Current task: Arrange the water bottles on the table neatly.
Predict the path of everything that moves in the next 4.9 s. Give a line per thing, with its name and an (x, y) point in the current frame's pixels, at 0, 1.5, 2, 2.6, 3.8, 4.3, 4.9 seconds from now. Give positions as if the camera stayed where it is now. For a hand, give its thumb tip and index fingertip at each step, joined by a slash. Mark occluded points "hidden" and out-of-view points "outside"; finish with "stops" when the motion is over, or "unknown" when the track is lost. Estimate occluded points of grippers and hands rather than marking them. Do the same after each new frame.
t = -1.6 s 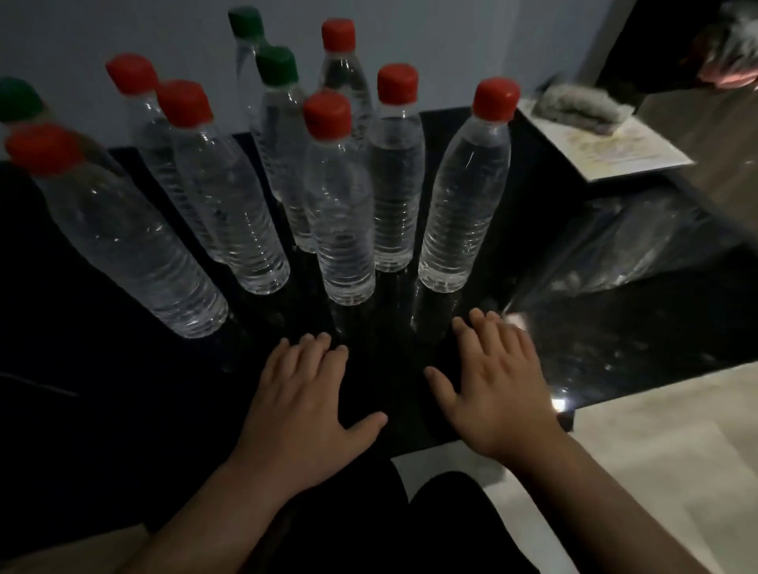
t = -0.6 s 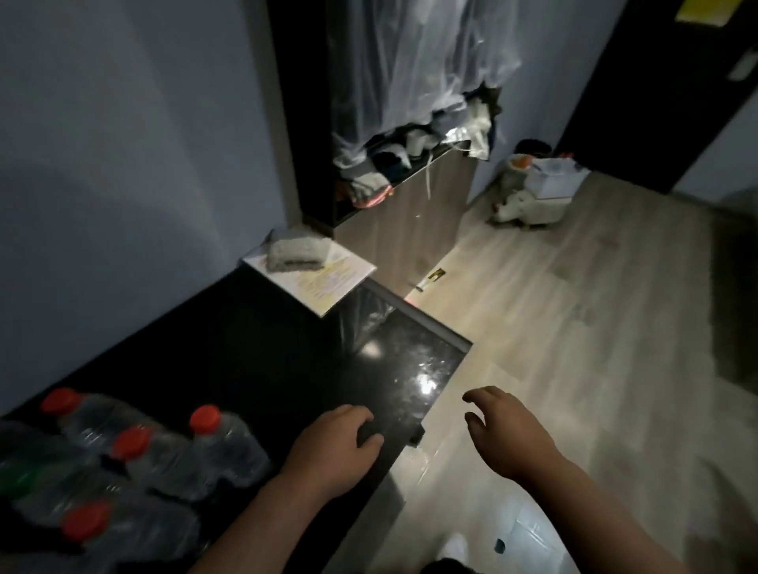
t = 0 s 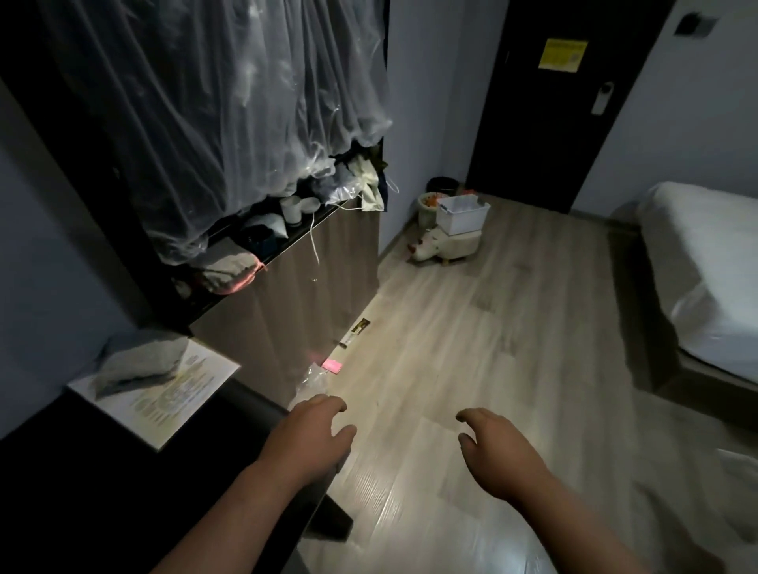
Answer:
left hand: (355, 422)/(349, 403) (480, 206)/(472, 204) (493, 178)/(486, 175) (476, 147)/(472, 148) (489, 141)/(482, 142) (483, 139)/(476, 142) (480, 155)/(473, 159)
right hand: (462, 429)/(455, 408) (531, 224)/(528, 221) (540, 193)/(536, 191) (516, 156)/(515, 155) (528, 140)/(525, 141) (513, 140)/(510, 142) (496, 155)/(490, 157)

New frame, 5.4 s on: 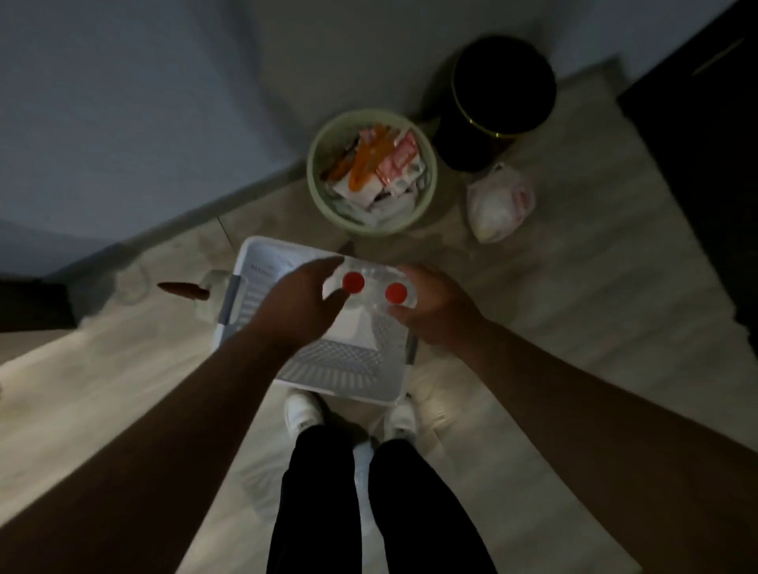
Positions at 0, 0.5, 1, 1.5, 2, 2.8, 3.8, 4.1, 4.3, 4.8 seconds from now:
clear water bottle with red cap: (353, 290) (353, 286) (310, 307) outside hidden hidden hidden hidden hidden hidden
clear water bottle with red cap: (392, 296) (386, 293) (389, 299) (254, 305) hidden hidden hidden hidden hidden hidden
left hand: (348, 289)/(339, 260) (358, 292)/(357, 269) (313, 318)/(299, 275) unknown
right hand: (392, 312)/(397, 272) (378, 305)/(389, 285) (381, 317)/(392, 288) (115, 363)/(142, 243) unknown

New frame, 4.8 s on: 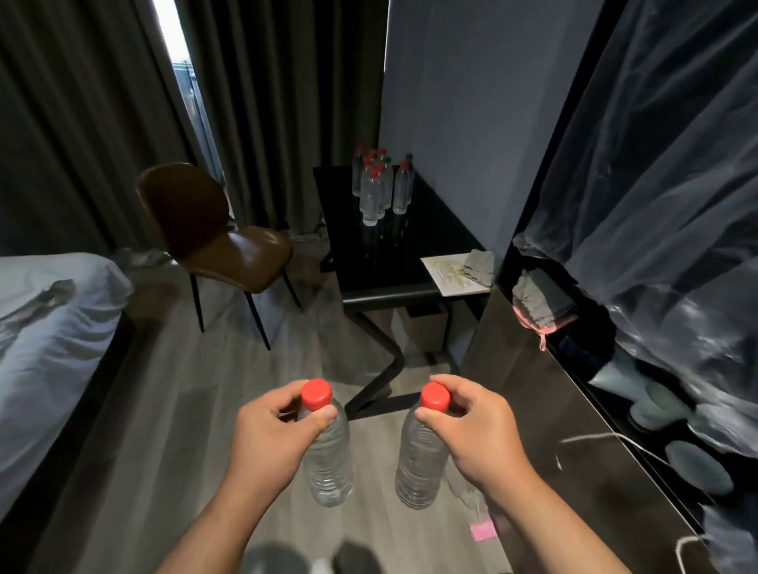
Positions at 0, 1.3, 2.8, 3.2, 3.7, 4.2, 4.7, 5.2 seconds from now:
clear water bottle with red cap: (326, 447) (290, 205) (363, 189) (388, 198) (393, 209) (402, 203) stops
clear water bottle with red cap: (423, 450) (331, 202) (379, 192) (400, 206) (403, 210) (410, 209) stops
left hand: (331, 414)/(331, 395) (294, 191)/(292, 180) (368, 183)/(370, 176) (393, 193)/(394, 186) (392, 209)/(404, 195) (402, 204)/(409, 190) (404, 202)/(411, 189) (392, 178)/(398, 172)
right hand: (415, 416)/(424, 385) (330, 196)/(332, 181) (385, 192)/(390, 182) (404, 201)/(414, 199) (398, 212)/(411, 205) (406, 209)/(420, 203) (408, 208)/(420, 200) (404, 180)/(415, 179)

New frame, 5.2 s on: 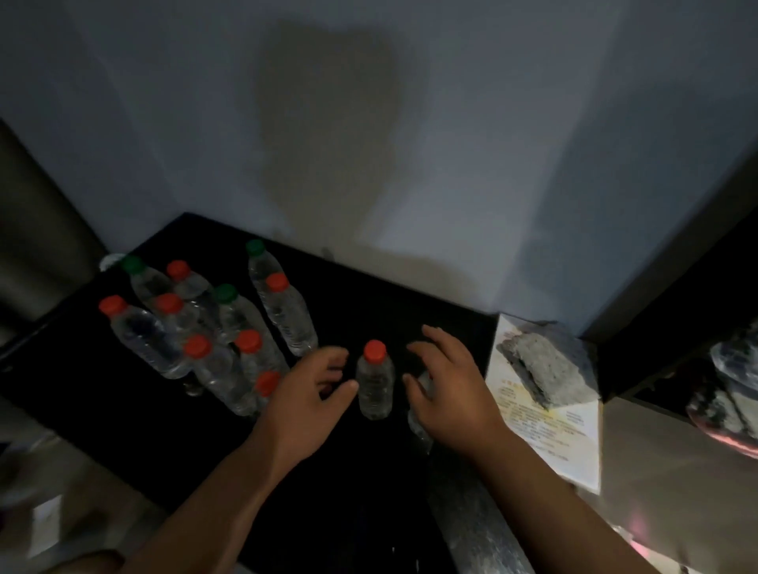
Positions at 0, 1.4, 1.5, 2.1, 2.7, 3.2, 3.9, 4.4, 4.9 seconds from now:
clear water bottle with red cap: (147, 340) (147, 340) (147, 340) (147, 340) (143, 336) (130, 331) (37, 233) (45, 149) (182, 136)
clear water bottle with red cap: (197, 295) (197, 295) (197, 295) (197, 295) (188, 300) (184, 299) (107, 221) (116, 162) (213, 136)
left hand: (352, 382)/(350, 354) (80, 327)/(84, 311) (81, 327)/(82, 309) (111, 313)/(111, 282) (131, 323)/(125, 301) (124, 320)/(110, 302) (23, 182)/(0, 163) (21, 62)/(23, 53) (197, 109)/(180, 88)
right hand: (404, 376)/(408, 345) (152, 323)/(165, 300) (150, 320)/(162, 298) (143, 294)/(150, 277) (174, 281)/(187, 258) (177, 287)/(185, 270) (99, 181)/(99, 169) (103, 91)/(106, 78) (224, 104)/(237, 90)

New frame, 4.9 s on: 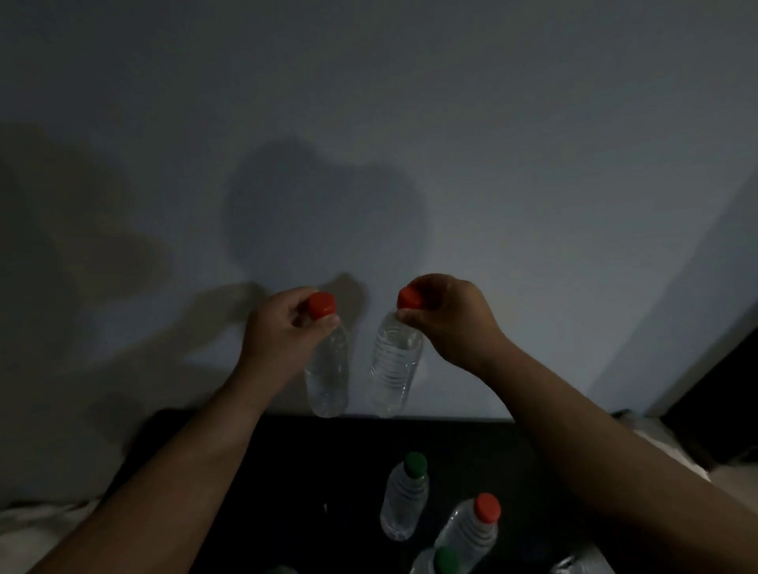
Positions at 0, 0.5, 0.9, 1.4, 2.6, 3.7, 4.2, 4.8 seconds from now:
clear water bottle with red cap: (326, 361) (345, 387) (345, 390) (349, 392) (354, 392) (342, 379) stops
clear water bottle with red cap: (396, 357) (392, 376) (381, 386) (382, 384) (383, 384) (409, 415) stops
left hand: (336, 320)/(330, 304) (352, 362)/(349, 353) (351, 372)/(346, 365) (354, 392)/(340, 364) (360, 410)/(352, 381) outside (502, 524)/(488, 468) (500, 533)/(494, 507)
right hand: (396, 313)/(402, 292) (392, 355)/(399, 343) (382, 371)/(392, 357) (378, 386)/(388, 362) (374, 399)/(395, 366) outside outside outside

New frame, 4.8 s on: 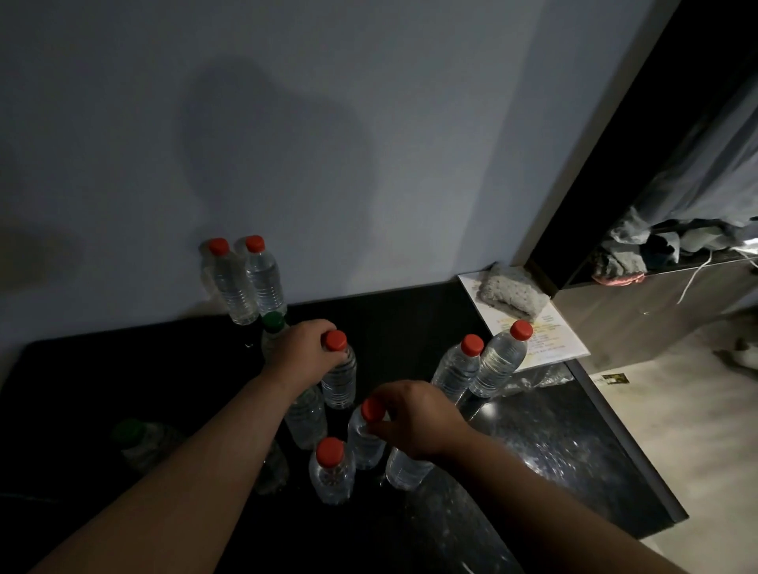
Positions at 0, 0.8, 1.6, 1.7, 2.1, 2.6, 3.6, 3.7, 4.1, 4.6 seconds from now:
clear water bottle with red cap: (339, 372) (335, 340) (292, 259) (290, 254) (280, 264) (294, 270) stops
clear water bottle with red cap: (367, 436) (392, 391) (334, 276) (334, 270) (328, 260) (323, 261) (315, 262) (314, 261) (311, 254) (307, 272)
left hand: (346, 356)/(342, 339) (336, 311)/(330, 307) (275, 222)/(264, 220) (274, 215)/(262, 216) (278, 235)/(269, 230) (298, 245)/(286, 244) (280, 285)/(251, 236) (278, 286)/(251, 239) (277, 287)/(250, 236) (270, 292)/(247, 241)
right hand: (369, 426)/(371, 405) (397, 366)/(401, 354) (345, 252)/(348, 242) (344, 248)/(345, 240) (335, 246)/(336, 237) (324, 250)/(327, 240) (315, 271)/(317, 236) (314, 268)/(317, 235) (308, 267)/(313, 222) (305, 279)/(287, 240)

